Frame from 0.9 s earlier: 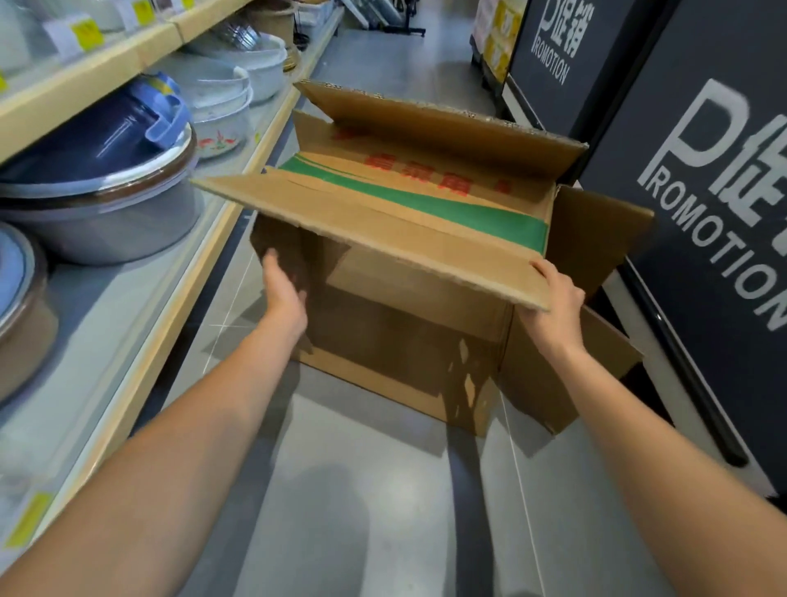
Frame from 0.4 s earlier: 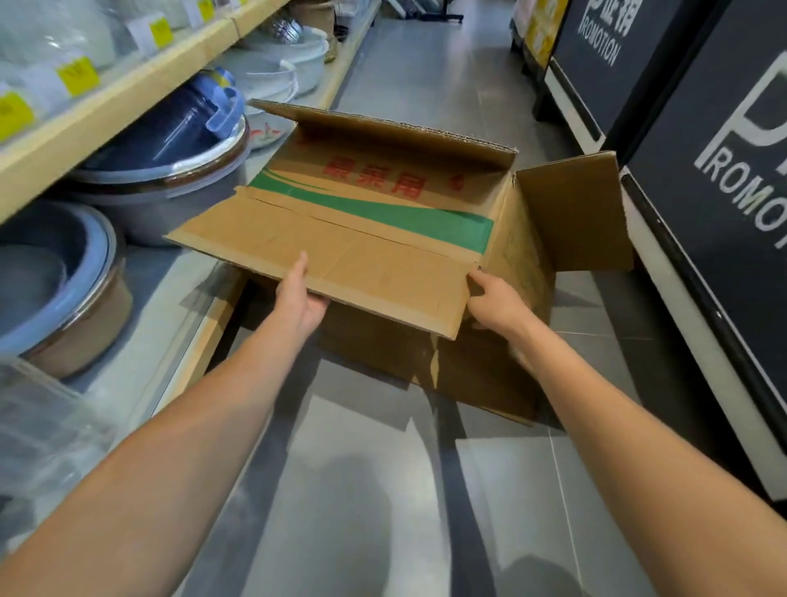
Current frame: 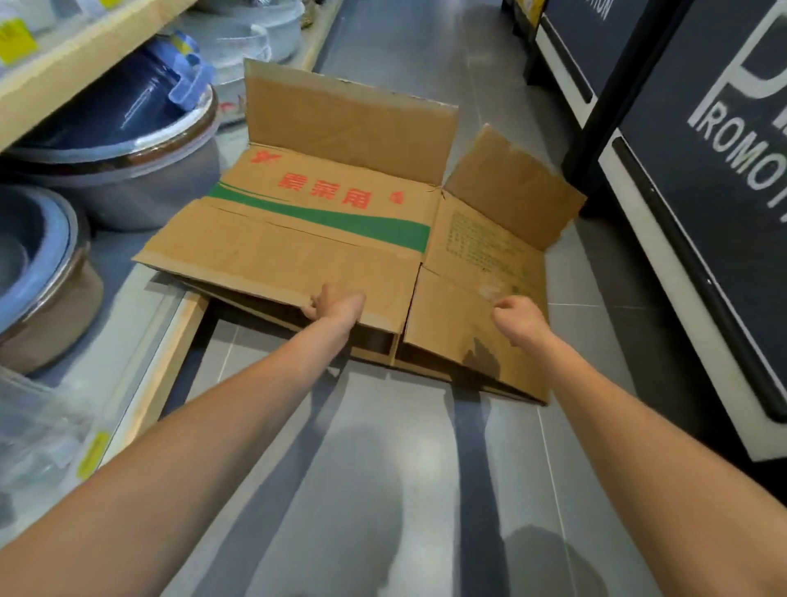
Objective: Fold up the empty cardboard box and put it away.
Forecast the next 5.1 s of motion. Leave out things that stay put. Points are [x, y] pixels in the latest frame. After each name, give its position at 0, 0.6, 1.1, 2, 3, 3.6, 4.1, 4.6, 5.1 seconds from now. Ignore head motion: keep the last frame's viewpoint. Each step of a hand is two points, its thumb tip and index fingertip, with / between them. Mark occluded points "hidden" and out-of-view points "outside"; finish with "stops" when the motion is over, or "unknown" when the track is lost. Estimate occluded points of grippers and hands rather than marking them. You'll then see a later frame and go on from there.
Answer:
brown cardboard box with green stripe: [381, 234] [385, 243] [393, 260] outside hidden hidden hidden hidden hidden
left hand: [357, 297]/[330, 289] [478, 377]/[499, 338] [472, 353]/[505, 325] outside unknown
right hand: [500, 312]/[493, 310] [551, 373]/[559, 369] [563, 346]/[566, 359] outside unknown

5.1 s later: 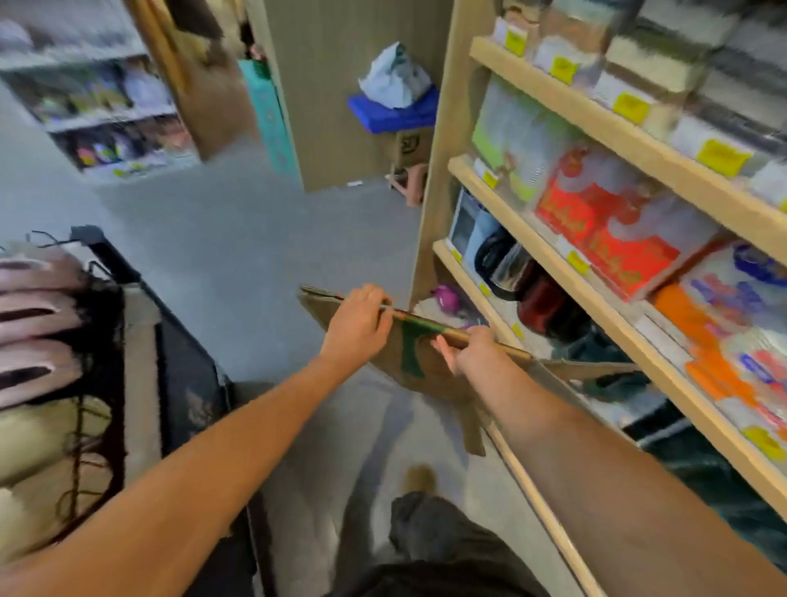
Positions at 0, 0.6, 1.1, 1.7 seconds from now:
brown cardboard box with green stripe: [424, 351] [308, 227] [245, 148] [159, 120]
left hand: [389, 309]/[383, 312] [277, 200]/[279, 227] [213, 135]/[221, 151] [141, 129]/[142, 121]
right hand: [467, 322]/[440, 330] [328, 201]/[316, 214] [255, 134]/[249, 133] [163, 111]/[161, 112]

